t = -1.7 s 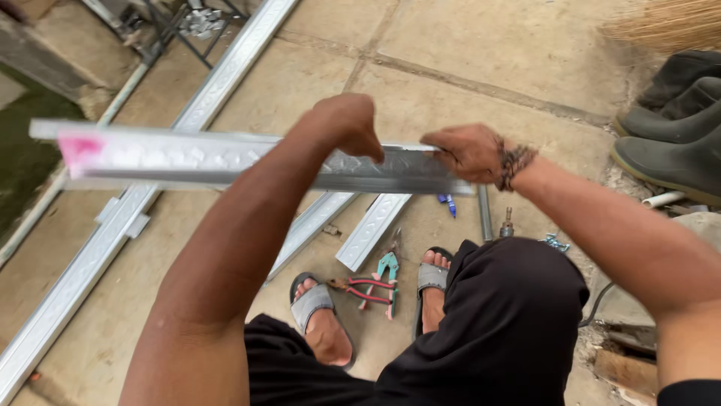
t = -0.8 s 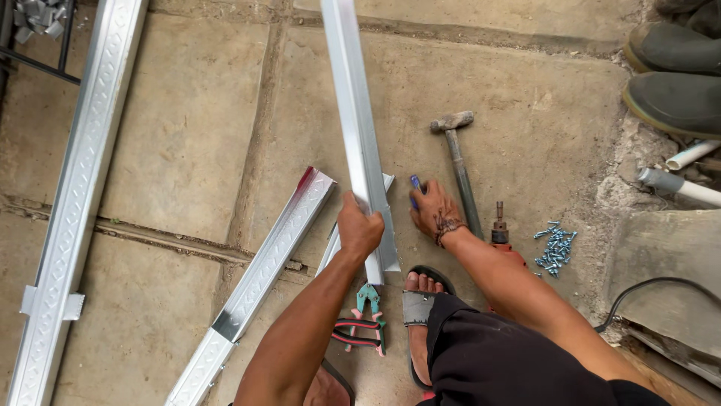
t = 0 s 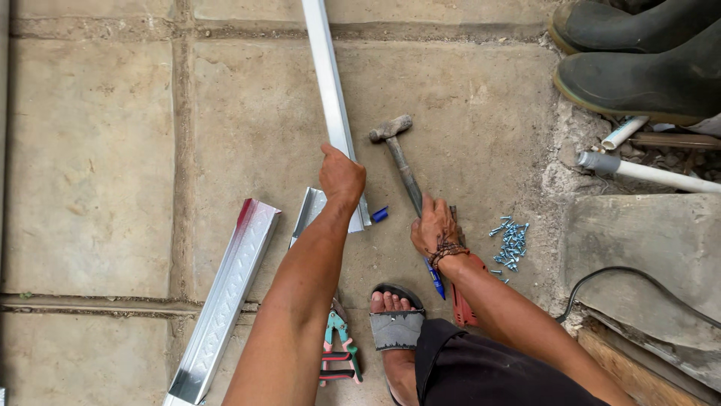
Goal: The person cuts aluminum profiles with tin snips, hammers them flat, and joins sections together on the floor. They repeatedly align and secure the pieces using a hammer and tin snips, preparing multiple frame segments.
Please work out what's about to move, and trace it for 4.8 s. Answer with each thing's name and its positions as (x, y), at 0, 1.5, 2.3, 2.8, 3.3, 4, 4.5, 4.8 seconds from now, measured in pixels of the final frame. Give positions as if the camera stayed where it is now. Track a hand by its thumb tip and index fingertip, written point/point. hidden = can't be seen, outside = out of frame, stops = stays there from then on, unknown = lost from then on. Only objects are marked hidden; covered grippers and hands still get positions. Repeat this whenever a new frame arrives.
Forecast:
hammer: (406, 175) (383, 200) (385, 193) (387, 187) (391, 195) (396, 212) (391, 219) (387, 213)
left hand: (350, 157)/(331, 146) (358, 168)/(343, 154) (358, 167)/(345, 156) (357, 171)/(345, 161) (356, 170)/(344, 161) (357, 170)/(346, 163) (359, 164)/(345, 158) (357, 164)/(348, 159)
right hand: (412, 214)/(423, 179) (390, 223)/(399, 239) (392, 215)/(401, 233) (397, 215)/(401, 235) (398, 228)/(400, 243) (405, 246)/(407, 257) (401, 246)/(410, 263) (399, 236)/(408, 246)

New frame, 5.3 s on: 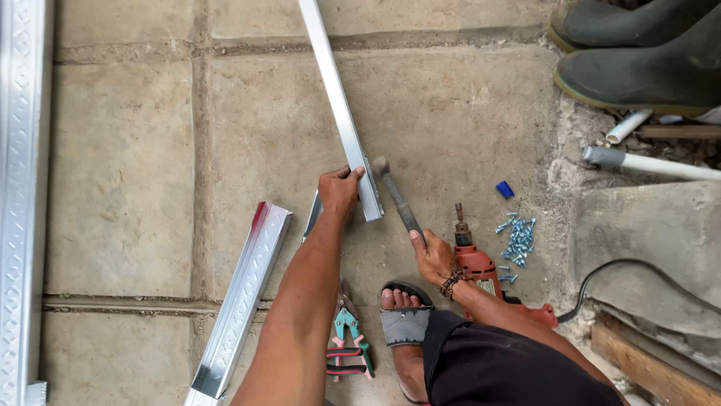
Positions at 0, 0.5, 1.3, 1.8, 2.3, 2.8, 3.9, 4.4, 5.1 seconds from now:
long metal channel with pink mark: (337, 96) (338, 102) (340, 105) (339, 102) (338, 99) (339, 103) (332, 92) (333, 95) (321, 103)
hammer: (400, 203) (399, 198) (412, 216) (404, 233) (408, 231) (411, 228) (401, 219) (406, 205) (426, 212)
left hand: (363, 163)/(358, 161) (364, 166)/(356, 165) (363, 163)/(358, 162) (363, 166)/(356, 166) (363, 164)/(356, 166) (364, 166)/(358, 169) (365, 158)/(357, 162) (365, 157)/(360, 162) (350, 196)/(347, 183)
right hand: (406, 226)/(415, 241) (406, 222)/(412, 234) (418, 243)/(418, 258) (409, 247)/(418, 255) (414, 250)/(423, 262) (415, 249)/(422, 252) (409, 239)/(420, 253) (410, 229)/(418, 242) (426, 234)/(421, 254)

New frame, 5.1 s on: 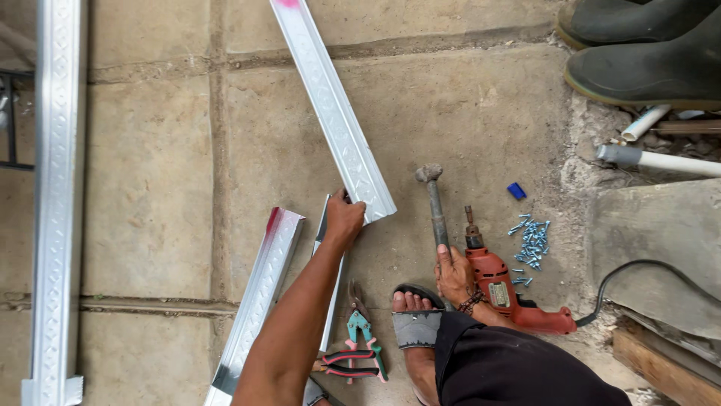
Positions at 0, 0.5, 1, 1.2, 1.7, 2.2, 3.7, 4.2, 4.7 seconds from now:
long metal channel with pink mark: (331, 111) (328, 107) (338, 107) (337, 111) (339, 114) (327, 131) outside outside outside
short metal channel: (333, 288) (333, 288) (333, 288) (333, 288) (333, 288) (333, 288) (333, 288) (336, 268) (346, 261)
hammer: (437, 214) (431, 221) (414, 223) (404, 217) (413, 210) (410, 208) (407, 223) stops
left hand: (361, 200)/(358, 187) (356, 205)/(352, 192) (378, 203)/(349, 185) (373, 203)/(352, 184) (375, 200)/(347, 184) (351, 222)/(352, 215) outside/(168, 399) outside outside
right hand: (437, 237)/(433, 257) (431, 236)/(426, 261) (419, 242)/(424, 264) (412, 238)/(420, 256) (415, 235)/(422, 235) (409, 234)/(422, 215) (233, 376)/(194, 353) (366, 268)/(314, 259) (370, 254)/(331, 244)

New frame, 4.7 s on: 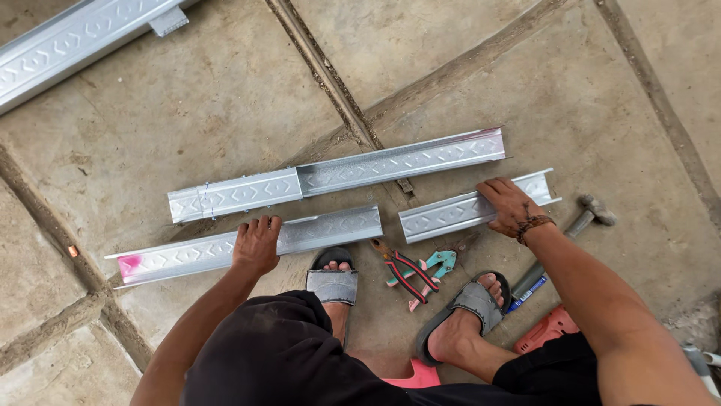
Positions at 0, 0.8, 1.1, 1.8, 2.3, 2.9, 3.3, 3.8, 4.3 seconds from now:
long metal channel with pink mark: (248, 246) (265, 238) stops
short metal channel: (475, 208) (408, 202) (396, 212) (397, 214) (395, 214) (395, 217) (387, 214) (376, 205) (378, 205)
left hand: (270, 248)/(276, 222) (286, 253)/(283, 211) (305, 255)/(294, 200) (324, 246)/(330, 199) (335, 246)/(329, 199) (335, 249)/(332, 205) (333, 245)/(329, 199) (327, 239)/(321, 194) (328, 241)/(321, 193)
right hand: (488, 223)/(476, 184) (426, 220)/(414, 181) (410, 232)/(400, 190) (419, 231)/(407, 189) (418, 231)/(406, 192) (420, 232)/(406, 193) (437, 219)/(421, 186) (433, 226)/(422, 197) (432, 236)/(426, 188)

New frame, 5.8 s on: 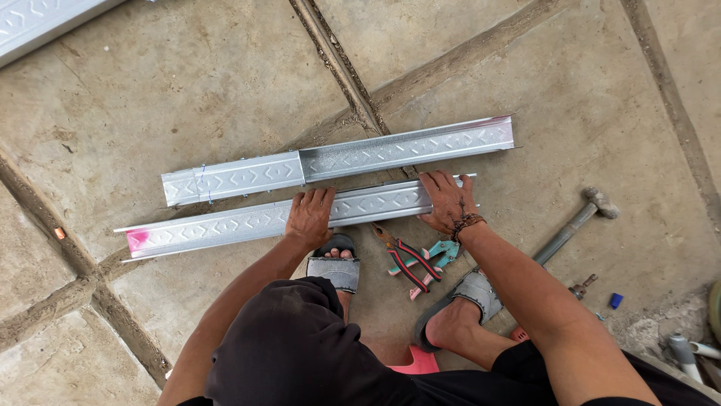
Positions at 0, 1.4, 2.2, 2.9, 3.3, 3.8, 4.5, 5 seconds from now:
long metal channel with pink mark: (261, 222) (262, 221) (265, 219) (275, 216) (279, 216) (272, 214) (264, 222) (275, 228)
left hand: (333, 230)/(334, 185) (338, 233)/(334, 181) (334, 226)/(334, 185) (346, 225)/(349, 179) (346, 228)/(346, 184) (342, 232)/(344, 187) (347, 234)/(349, 192) (351, 232)/(349, 187)
right hand: (421, 220)/(422, 175) (402, 221)/(393, 181) (401, 221)/(389, 172) (462, 202)/(473, 193) (435, 219)/(446, 170) (430, 216)/(418, 173) (433, 227)/(419, 187) (426, 210)/(418, 165)

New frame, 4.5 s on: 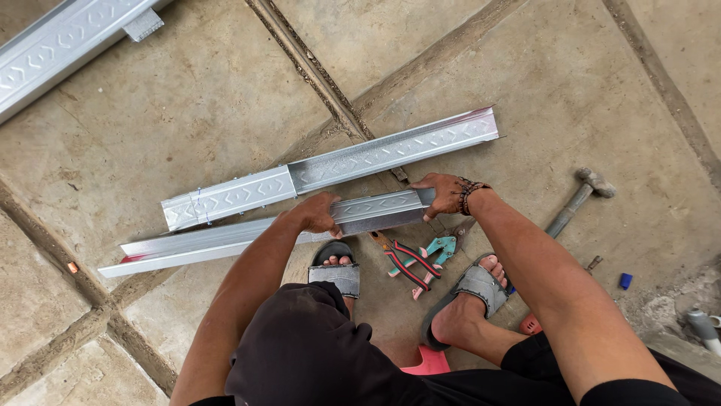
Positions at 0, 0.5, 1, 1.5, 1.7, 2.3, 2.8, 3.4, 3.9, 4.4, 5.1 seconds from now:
long metal channel with pink mark: (261, 237) (273, 242) (265, 243) (265, 243) (264, 244) (270, 242) (274, 241) stops
left hand: (343, 240)/(342, 199) (347, 238)/(341, 194) (330, 246)/(307, 193) (334, 243)/(317, 202) (338, 242)/(317, 200) (338, 241)/(327, 199) (338, 242)/(327, 200) (337, 241)/(326, 200) (337, 242)/(324, 199) (338, 240)/(319, 193) (339, 242)/(318, 199)
right hand: (427, 225)/(410, 187) (420, 208)/(406, 166) (395, 227)/(381, 184) (395, 221)/(384, 181) (397, 220)/(388, 182) (432, 206)/(417, 165) (429, 211)/(403, 170) (426, 219)/(421, 165) (434, 210)/(423, 163) (436, 208)/(436, 171) (409, 202)/(420, 189)

